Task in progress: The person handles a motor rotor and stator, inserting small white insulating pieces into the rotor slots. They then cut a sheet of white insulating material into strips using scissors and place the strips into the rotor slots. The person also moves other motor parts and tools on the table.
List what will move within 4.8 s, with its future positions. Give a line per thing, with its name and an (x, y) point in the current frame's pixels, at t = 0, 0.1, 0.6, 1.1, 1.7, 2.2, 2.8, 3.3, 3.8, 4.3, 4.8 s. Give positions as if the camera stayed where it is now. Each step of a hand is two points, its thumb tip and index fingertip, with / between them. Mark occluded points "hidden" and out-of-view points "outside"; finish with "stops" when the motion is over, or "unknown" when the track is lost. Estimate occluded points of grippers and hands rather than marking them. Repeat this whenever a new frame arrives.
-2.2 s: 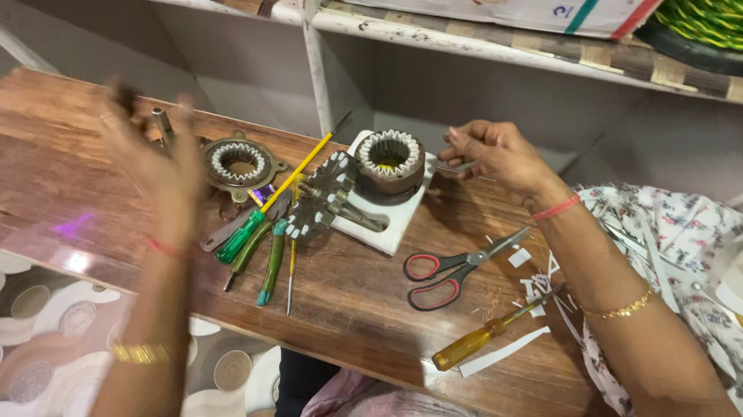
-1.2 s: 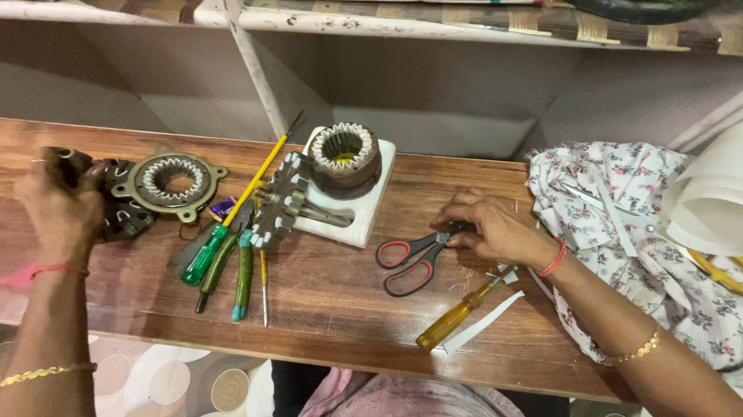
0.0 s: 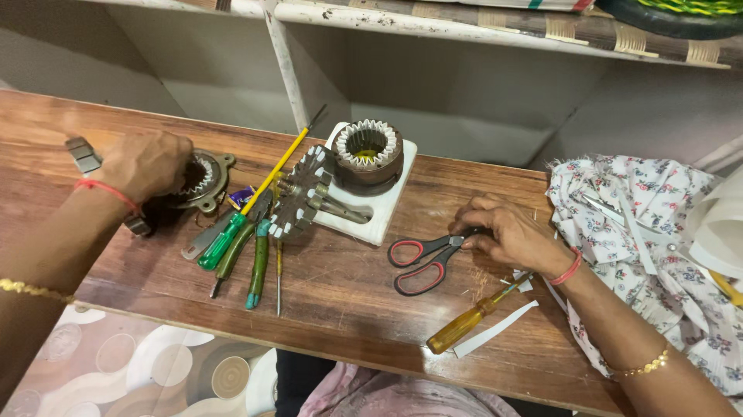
dark slotted rotor disc with shaft: (114, 185) (118, 188) (107, 128) (423, 177) (461, 209) (459, 193) (458, 197) (456, 200) stops
red and black handled scissors: (443, 250) (443, 250) (446, 248) (507, 212) (549, 239) stops
left hand: (175, 168)/(172, 161) (182, 171)/(183, 161) (179, 135)/(190, 118) (476, 256)/(487, 247) (491, 288)/(478, 285) (453, 241)/(488, 216) (434, 186)/(426, 150) (446, 208)/(433, 169) (437, 197)/(431, 170) (436, 201)/(431, 170) (427, 187)/(431, 169)
right hand: (465, 247)/(456, 231) (466, 248)/(455, 231) (470, 245)/(459, 230) (530, 228)/(524, 207) (516, 227)/(506, 176) (500, 212)/(490, 177) (496, 215)/(489, 196) (496, 212)/(489, 186) stops

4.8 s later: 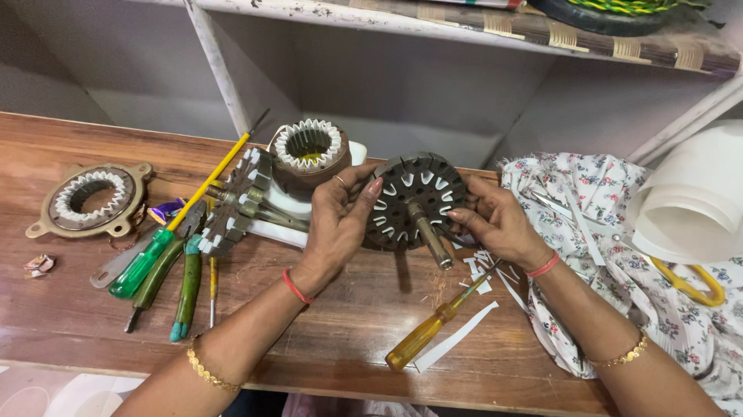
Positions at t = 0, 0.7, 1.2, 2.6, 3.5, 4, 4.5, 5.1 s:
dark slotted rotor disc with shaft: (413, 203) (414, 205) (414, 205) (408, 205) (401, 208) stops
left hand: (381, 184)/(385, 165) (381, 188)/(385, 167) (379, 189)/(383, 171) (400, 212)/(387, 190) (402, 213)/(387, 196) (406, 217)/(385, 195) (407, 216)/(390, 187) (409, 207)/(383, 203)
right hand: (453, 215)/(445, 188) (445, 222)/(440, 182) (444, 222)/(441, 184) (443, 213)/(442, 169) (446, 210)/(444, 168) (450, 209)/(444, 168) (453, 207)/(447, 167) (434, 272)/(438, 278)

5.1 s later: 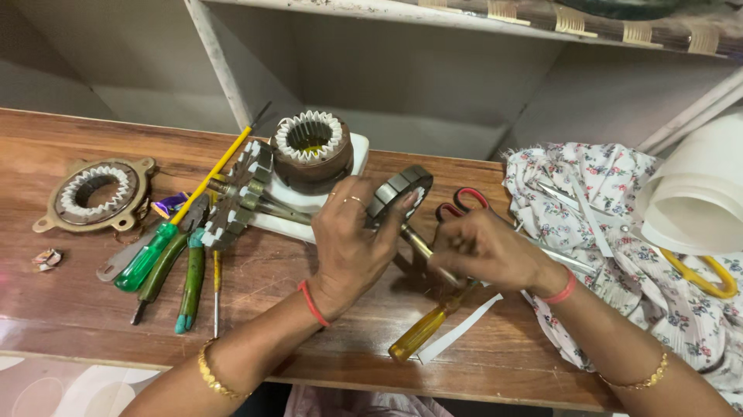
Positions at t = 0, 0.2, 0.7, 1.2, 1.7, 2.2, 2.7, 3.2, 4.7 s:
dark slotted rotor disc with shaft: (397, 199) (397, 197) (398, 184) (398, 188) (396, 192) (393, 193) (377, 220) (416, 206) (403, 228)
left hand: (410, 199)/(384, 195) (415, 192)/(387, 181) (411, 193)/(388, 149) (418, 206)/(386, 147) (416, 210)/(381, 144) (415, 210)/(388, 146) (389, 250)/(328, 185) (431, 255)/(394, 191) (254, 221)/(231, 195)
right hand: (437, 263)/(441, 270) (412, 271)/(421, 264) (417, 241)/(426, 234) (421, 245)/(430, 230) (426, 248)/(431, 219) (426, 250)/(432, 214) (408, 255)/(432, 250) (445, 261)/(456, 243) (436, 251)/(421, 229)

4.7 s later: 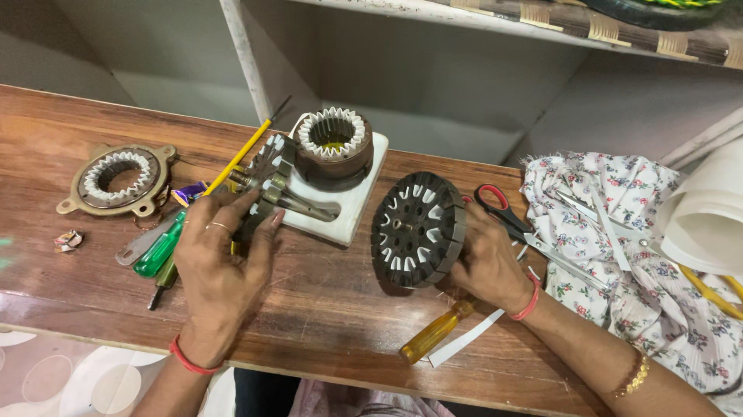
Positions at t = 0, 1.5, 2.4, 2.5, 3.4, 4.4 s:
small white insulating piece: hidden hidden (277, 225) (274, 222) hidden (393, 275)
left hand: (275, 215)/(253, 188) (272, 239)/(249, 201) (264, 232)/(254, 210) (262, 232)/(255, 209) (263, 228)/(253, 207) (381, 283)/(385, 270)
right hand: (451, 255)/(438, 232) (449, 245)/(440, 224) (282, 232)/(280, 217) (282, 226)/(282, 217) (283, 230)/(291, 228) (414, 285)/(411, 278)

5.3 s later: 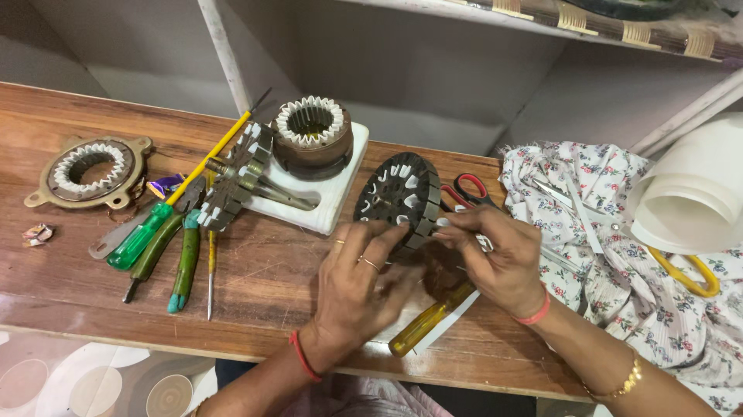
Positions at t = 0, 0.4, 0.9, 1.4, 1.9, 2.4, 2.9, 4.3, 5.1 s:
small white insulating piece: (442, 222) (439, 210) (438, 212) (422, 202) (405, 191) (409, 188) (410, 188) (409, 185) hidden
left hand: (412, 262)/(403, 226) (411, 241)/(409, 219) (414, 240)/(410, 221) (412, 244)/(408, 225) (406, 247)/(400, 199) (408, 251)/(405, 196) (411, 250)/(410, 190) (411, 246)/(413, 186) (402, 252)/(398, 173)
right hand: (452, 231)/(454, 220) (449, 219)/(448, 209) (441, 214)/(440, 205) (442, 216)/(449, 209) (434, 218)/(430, 170) (435, 209)/(420, 178) (436, 211)/(419, 182) (439, 211)/(433, 211) (460, 185)/(438, 129)

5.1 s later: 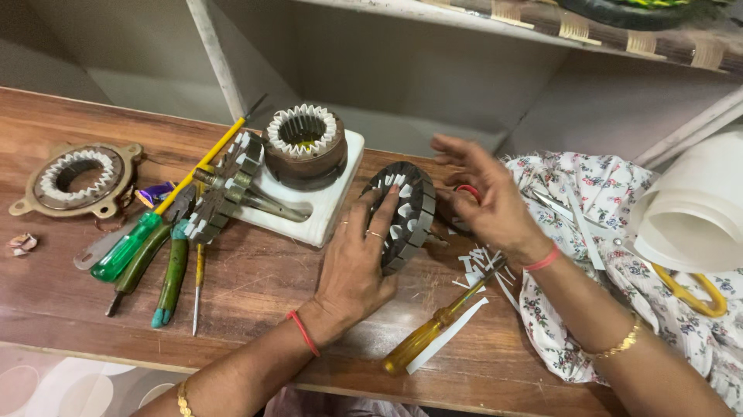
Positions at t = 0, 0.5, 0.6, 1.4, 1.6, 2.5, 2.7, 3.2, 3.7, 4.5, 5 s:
dark slotted rotor disc with shaft: (398, 214) (413, 202) (413, 199) (409, 202) (407, 202) (408, 203) (409, 202) (410, 202) (400, 198) (396, 194) (389, 202)
small white insulating piece: hidden hidden hidden hidden hidden hidden hidden hidden (428, 185) (404, 192) (406, 201)
left hand: (396, 265)/(391, 185) (395, 230)/(406, 187) (398, 228)/(411, 192) (413, 195)/(408, 176) (414, 195)/(409, 177) (412, 196)/(409, 185) (413, 199)/(408, 177) (412, 207)/(405, 182) (402, 196)/(390, 181) (399, 207)/(391, 186) (390, 204)/(375, 188)
right hand: (455, 198)/(434, 141) (460, 185)/(446, 165) (468, 178)/(447, 161) (453, 182)/(447, 162) (453, 183)/(445, 163) (450, 183)/(443, 163) (452, 183)/(444, 163) (449, 185)/(442, 162) (434, 197)/(435, 182) (407, 191)/(420, 189) (419, 202)/(427, 206)

